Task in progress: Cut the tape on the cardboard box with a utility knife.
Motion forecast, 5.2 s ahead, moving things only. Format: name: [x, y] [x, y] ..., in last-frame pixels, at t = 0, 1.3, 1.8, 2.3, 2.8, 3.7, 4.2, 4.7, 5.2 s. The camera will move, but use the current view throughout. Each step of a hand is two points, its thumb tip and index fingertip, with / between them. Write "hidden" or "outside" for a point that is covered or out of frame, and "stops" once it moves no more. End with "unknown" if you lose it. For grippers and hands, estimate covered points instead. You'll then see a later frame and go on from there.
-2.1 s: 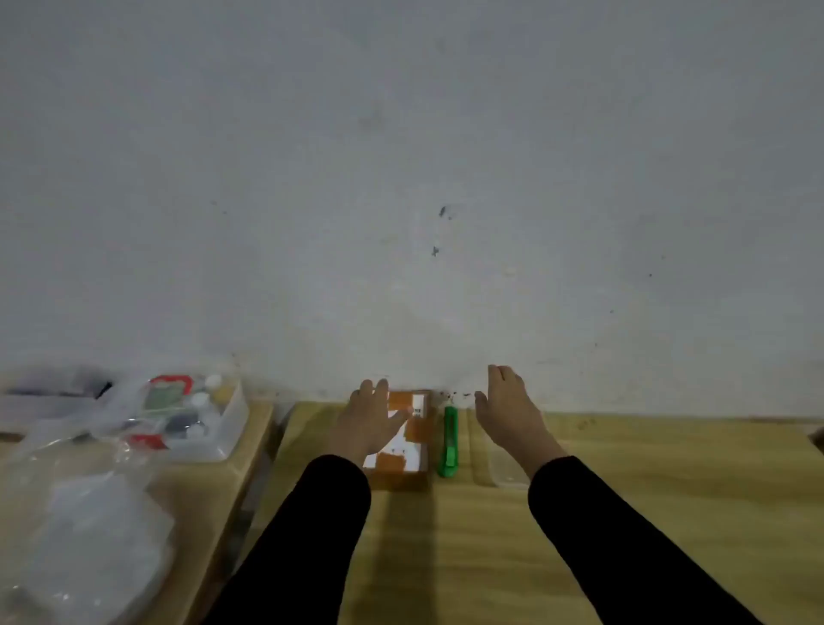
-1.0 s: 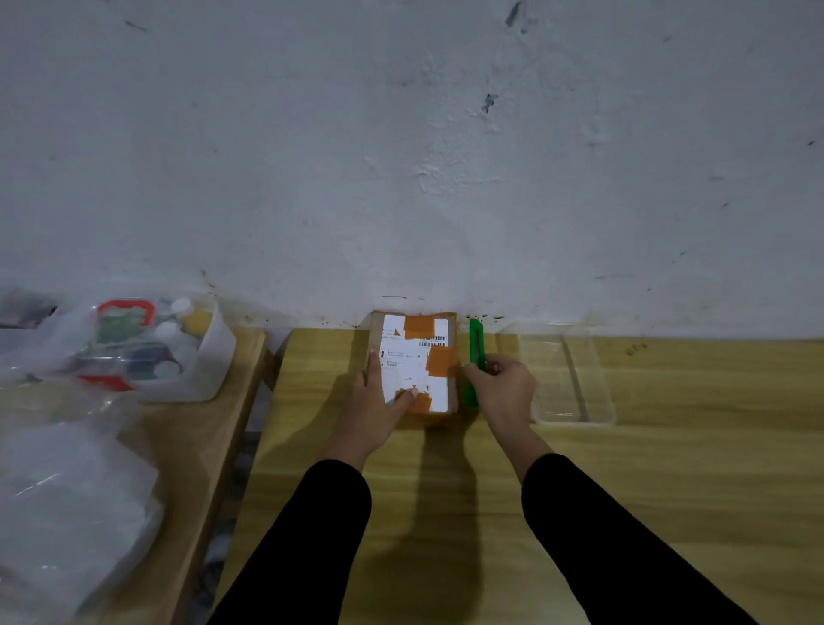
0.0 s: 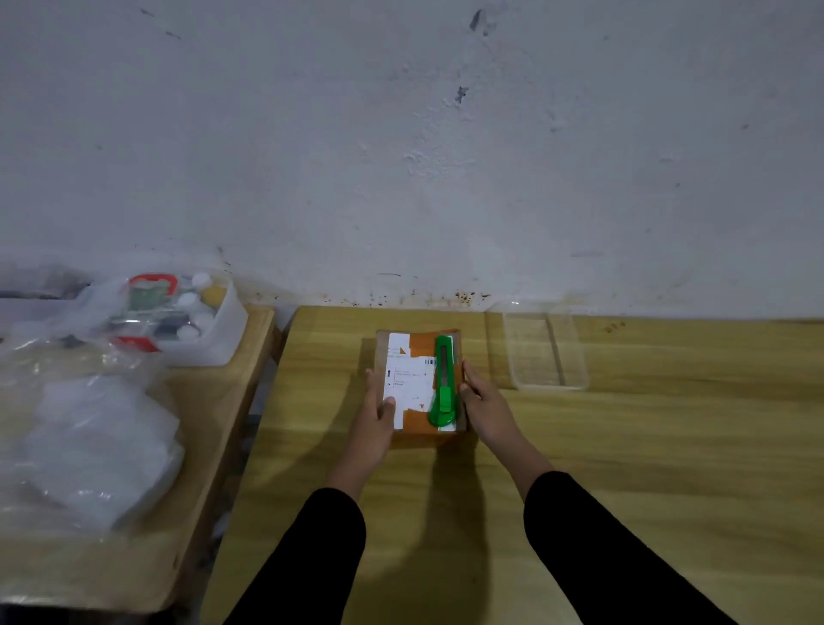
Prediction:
cardboard box with orange tape: [420, 384] [438, 472] [437, 468] [438, 465] [439, 469] [459, 458] [476, 480] stops
green utility knife: [443, 380] [520, 449] [514, 442] [531, 464] [568, 513] [578, 482] [574, 506] [568, 515] [581, 551]
left hand: [395, 398]/[371, 367] [408, 467]/[362, 438] [404, 465]/[363, 436] [400, 468]/[363, 444] [400, 472]/[362, 445] [430, 451]/[412, 414] [463, 488]/[425, 450] [460, 486]/[425, 450] [456, 485]/[420, 451]
right hand: [464, 383]/[468, 361] [527, 458]/[513, 436] [528, 448]/[518, 423] [546, 469]/[532, 449] [583, 516]/[562, 484] [583, 490]/[580, 459] [577, 509]/[574, 477] [572, 517]/[553, 486] [583, 554]/[574, 508]

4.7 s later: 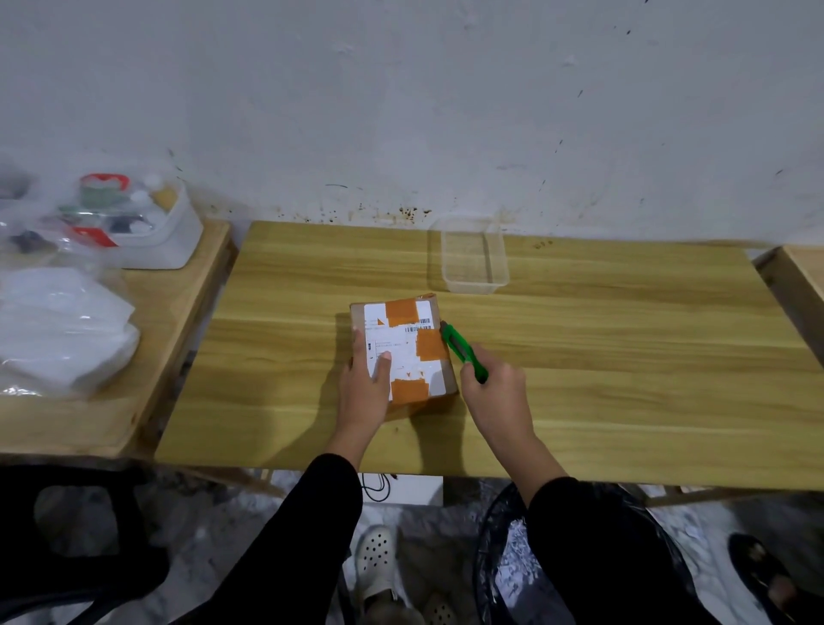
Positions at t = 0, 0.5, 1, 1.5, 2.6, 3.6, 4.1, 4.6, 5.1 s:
cardboard box with orange tape: [403, 352] [403, 352] [403, 354] [408, 355] [397, 337] [398, 341] [393, 340] [395, 339] [340, 328]
green utility knife: [463, 352] [470, 375] [501, 380] [486, 324] [474, 335] [477, 354] [508, 380] [487, 337] [441, 324]
left hand: [385, 349]/[358, 324] [382, 349]/[353, 325] [385, 350]/[352, 327] [400, 321]/[401, 289] [380, 330]/[341, 308] [378, 329]/[338, 311] [375, 333]/[332, 316] [379, 361]/[341, 324] [288, 301]/[265, 296]
right hand: [472, 362]/[461, 343] [477, 386]/[475, 358] [509, 392]/[510, 368] [494, 337]/[498, 320] [485, 348]/[476, 330] [487, 365]/[477, 376] [515, 395]/[514, 371] [493, 343]/[495, 332] [447, 334]/[449, 313]

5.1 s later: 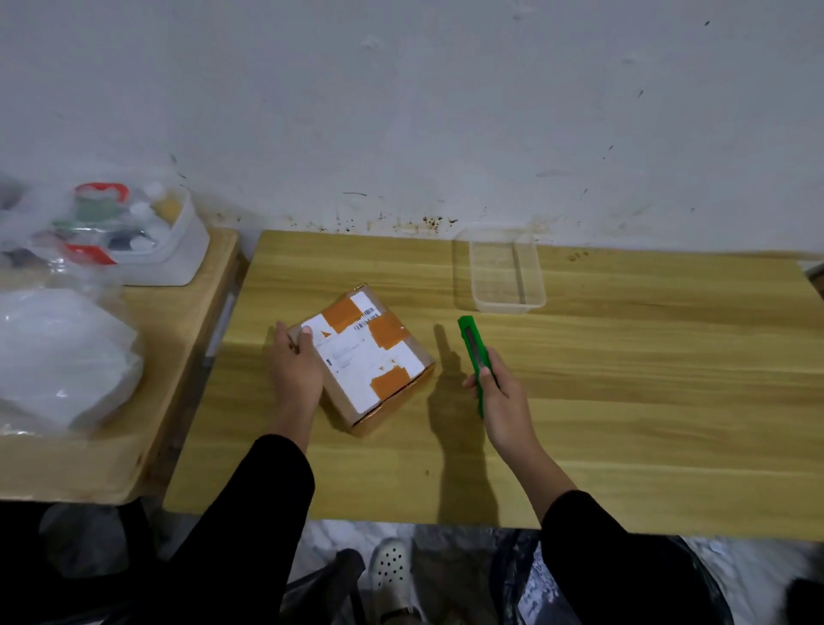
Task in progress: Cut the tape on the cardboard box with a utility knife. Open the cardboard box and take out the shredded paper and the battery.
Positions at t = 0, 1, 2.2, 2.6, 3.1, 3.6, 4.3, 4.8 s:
cardboard box with orange tape: [363, 357] [354, 326] [351, 361] [383, 376] [383, 377] [395, 371] [404, 367] [403, 365]
green utility knife: [478, 358] [423, 264] [429, 250] stops
left hand: [307, 329]/[280, 322] [320, 266]/[310, 251] [287, 368]/[267, 355] [318, 386]/[310, 360] [321, 386]/[315, 360] [339, 334]/[314, 297] [370, 308]/[345, 273] [373, 332]/[358, 296]
right hand: [484, 368]/[484, 342] [426, 267]/[437, 261] [417, 346]/[417, 340] [431, 413]/[429, 400] [432, 392]/[427, 397] [421, 261]/[418, 270] [426, 308]/[442, 274] [438, 333]/[440, 303]

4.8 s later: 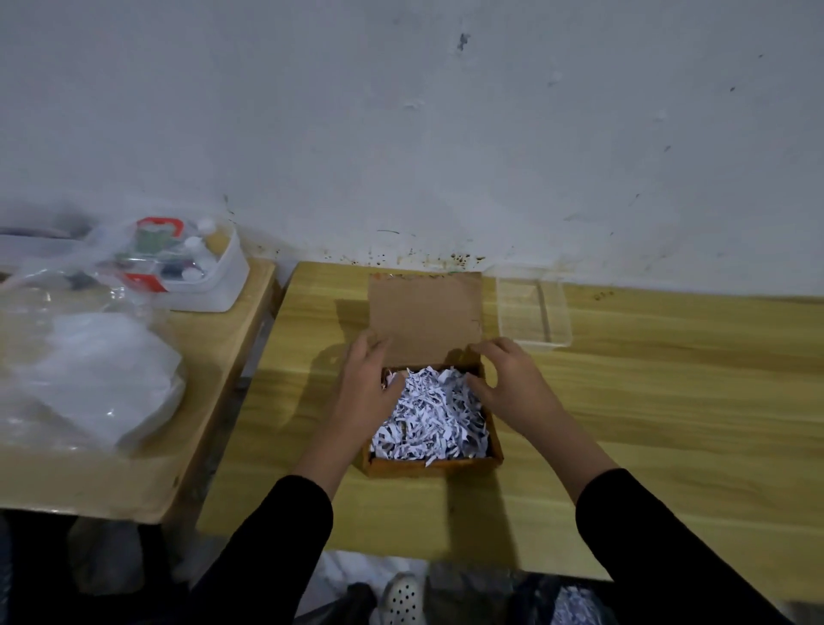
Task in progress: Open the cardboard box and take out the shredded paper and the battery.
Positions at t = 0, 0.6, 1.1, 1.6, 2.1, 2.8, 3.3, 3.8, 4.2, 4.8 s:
bunch of shredded white paper: [430, 415] [431, 421] [429, 431] [438, 425] [466, 373] [610, 466] [614, 468] [625, 468] stops
small white paper scrap: hidden hidden hidden hidden hidden [447, 397] [447, 397] [447, 397] [440, 395] [494, 382]
left hand: [405, 366]/[391, 331] [416, 446]/[417, 381] [432, 449]/[427, 399] [412, 441]/[427, 382] [444, 402]/[465, 326] [596, 485]/[613, 418] [614, 480]/[613, 416] [404, 384]/[388, 360] [386, 386]/[373, 357] [369, 387]/[361, 357]
right hand: [467, 370]/[469, 341] [447, 429]/[425, 368] [442, 429]/[427, 386] [451, 422]/[439, 378] [479, 376]/[472, 337] [637, 479]/[622, 425] [656, 485]/[655, 422] [484, 418]/[472, 397] [443, 396]/[431, 389] [490, 383]/[477, 379]

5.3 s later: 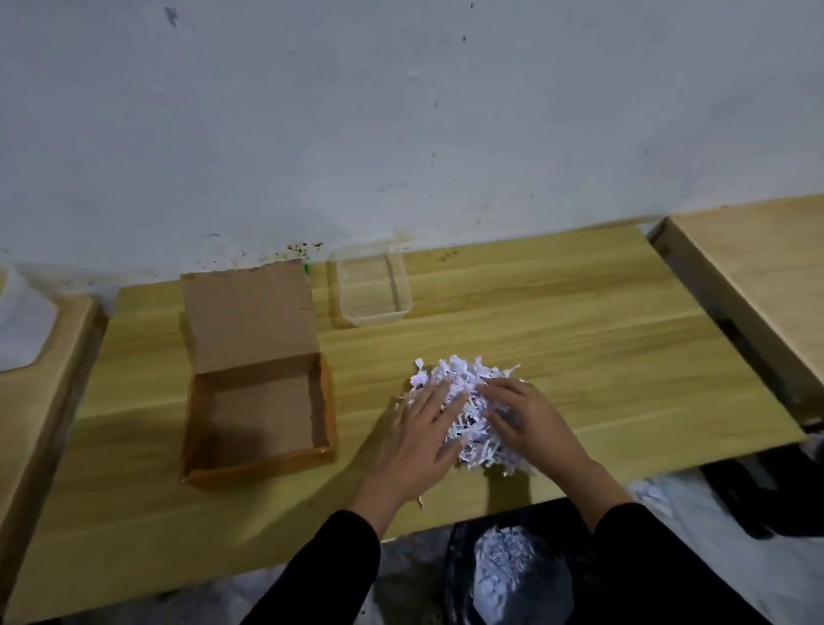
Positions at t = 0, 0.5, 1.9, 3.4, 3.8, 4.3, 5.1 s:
bunch of shredded white paper: [469, 410] [471, 414] [491, 410] stops
bundle of mint green batteries: hidden hidden [446, 410] [471, 371] [479, 342] [447, 291] [443, 296]
left hand: [466, 427]/[465, 380] [441, 398]/[443, 372] [393, 400]/[388, 377] [399, 408]/[394, 382] [399, 402]/[392, 373] [399, 412]/[391, 384] [386, 398]/[389, 380]
right hand: [482, 413]/[477, 392] [469, 390]/[460, 370] [443, 424]/[448, 397] [465, 382]/[473, 351] [471, 351]/[479, 319] [440, 296]/[453, 283] [489, 398]/[496, 376]

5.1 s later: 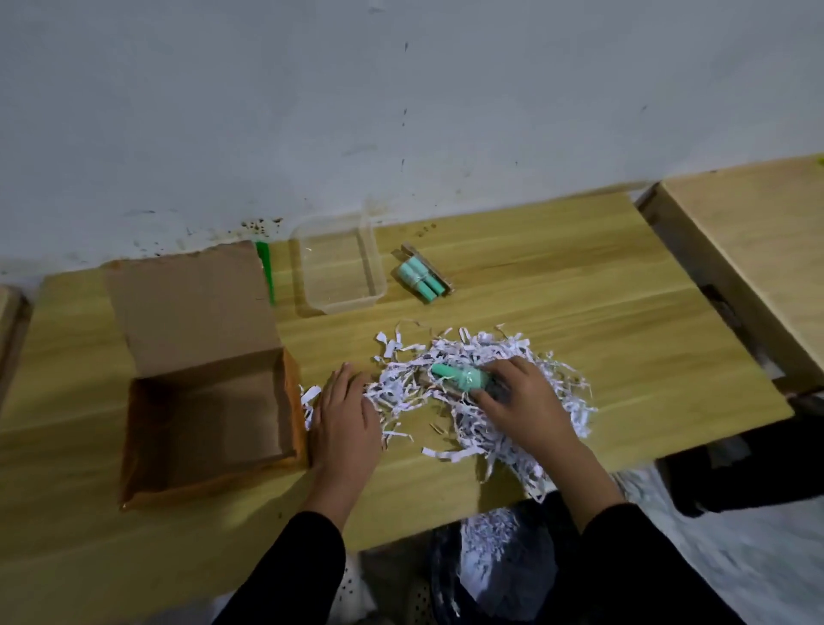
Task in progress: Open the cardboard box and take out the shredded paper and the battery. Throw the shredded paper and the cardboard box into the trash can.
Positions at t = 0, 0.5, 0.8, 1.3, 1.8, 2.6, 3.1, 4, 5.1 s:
bundle of mint green batteries: [461, 379] [461, 372] [456, 376] [483, 308] [471, 260] [459, 251] [441, 259] stops
left hand: [361, 394]/[363, 373] [432, 394]/[425, 349] [422, 392]/[413, 353] [420, 396]/[414, 360] [413, 395]/[409, 382] [410, 391]/[402, 370] [410, 391]/[402, 368] [392, 384]/[351, 358] [454, 420]/[461, 383]
right hand: [474, 391]/[481, 366] [467, 388]/[477, 361] [454, 391]/[466, 355] [474, 330]/[494, 298] [460, 268]/[478, 256] [450, 257]/[468, 247] [462, 253]/[472, 241] [526, 445]/[574, 355] [494, 436]/[484, 382]

